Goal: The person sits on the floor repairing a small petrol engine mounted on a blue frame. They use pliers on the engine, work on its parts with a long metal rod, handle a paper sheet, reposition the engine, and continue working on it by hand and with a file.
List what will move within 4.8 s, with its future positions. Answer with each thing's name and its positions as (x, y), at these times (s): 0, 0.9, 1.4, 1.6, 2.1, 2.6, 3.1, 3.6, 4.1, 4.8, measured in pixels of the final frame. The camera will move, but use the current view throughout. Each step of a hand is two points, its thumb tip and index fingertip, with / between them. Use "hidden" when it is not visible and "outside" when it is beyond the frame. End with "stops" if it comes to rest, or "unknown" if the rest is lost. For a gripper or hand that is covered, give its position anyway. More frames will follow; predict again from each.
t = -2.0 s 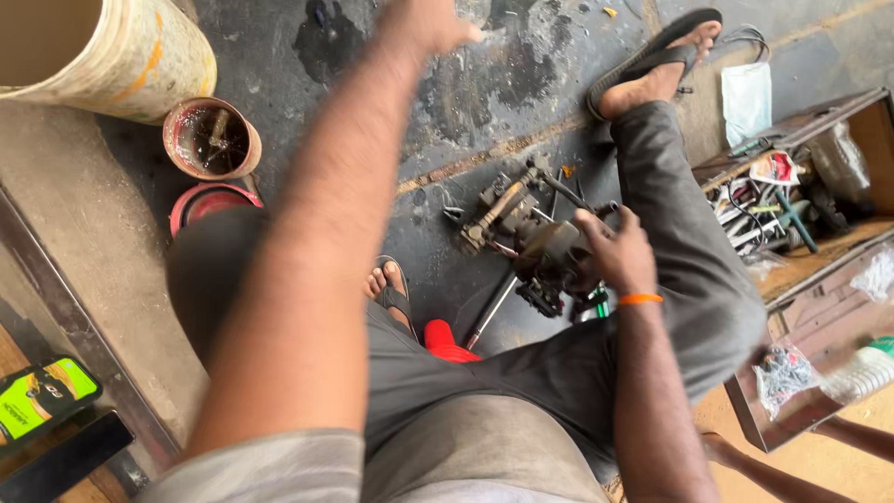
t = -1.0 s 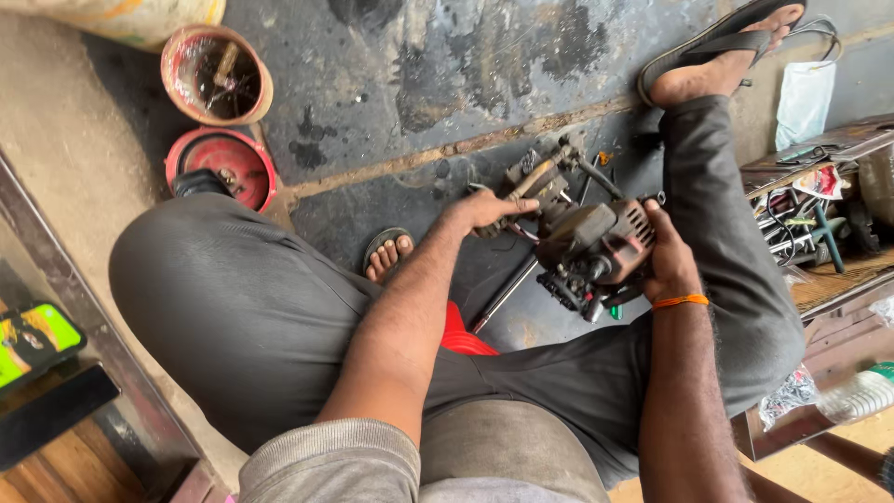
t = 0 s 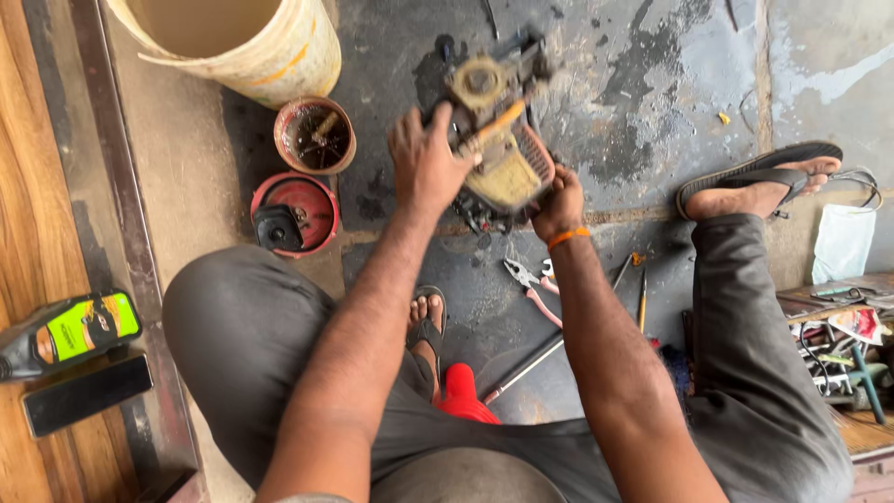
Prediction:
small petrol engine: (493, 133) (521, 173) (518, 179) (519, 178) (513, 171) (513, 171) (513, 171) (527, 162) stops
long metal T-handle socket wrench: hidden hidden hidden hidden hidden hidden hidden (689, 199) (616, 178) (624, 182)
left hand: (479, 158)/(447, 103) (490, 194)/(475, 130) (496, 189)/(482, 122) (496, 187)/(482, 116) (488, 193)/(456, 117) (209, 268)/(267, 242) (458, 167)/(413, 116) (493, 182)/(470, 115) (492, 171)/(474, 114) (493, 169)/(474, 113)
right hand: (559, 157)/(538, 153) (569, 301)/(572, 283) (866, 467)/outside (782, 467)/(803, 462) (598, 397)/(605, 402) (686, 370)/(688, 381) outside (884, 165)/(808, 206) (769, 124)/(716, 162) (759, 152)/(720, 138)

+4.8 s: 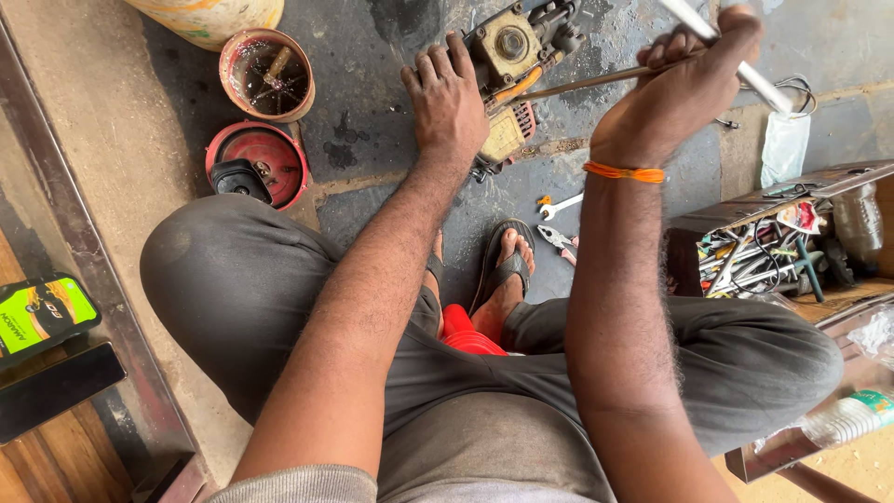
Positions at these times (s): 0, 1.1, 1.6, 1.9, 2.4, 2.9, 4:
small petrol engine: (510, 84) (499, 98) (501, 82) (507, 87) (507, 89) (506, 92) (504, 99)
long metal T-handle socket wrench: (617, 75) (628, 71) (619, 55) (625, 65) (621, 69) (569, 110) (540, 134)
left hand: (469, 95)/(446, 31) (449, 97)/(468, 19) (464, 90)/(449, 16) (469, 88)/(454, 21) (469, 96)/(454, 22) (460, 95)/(453, 29) (463, 93)/(472, 24)
right hand: (753, 20)/(710, 15) (785, 27)/(734, 42) (792, 11)/(726, 28) outside/(720, 50) outside/(778, 51) (748, 54)/(652, 106) (533, 95)/(603, 9)

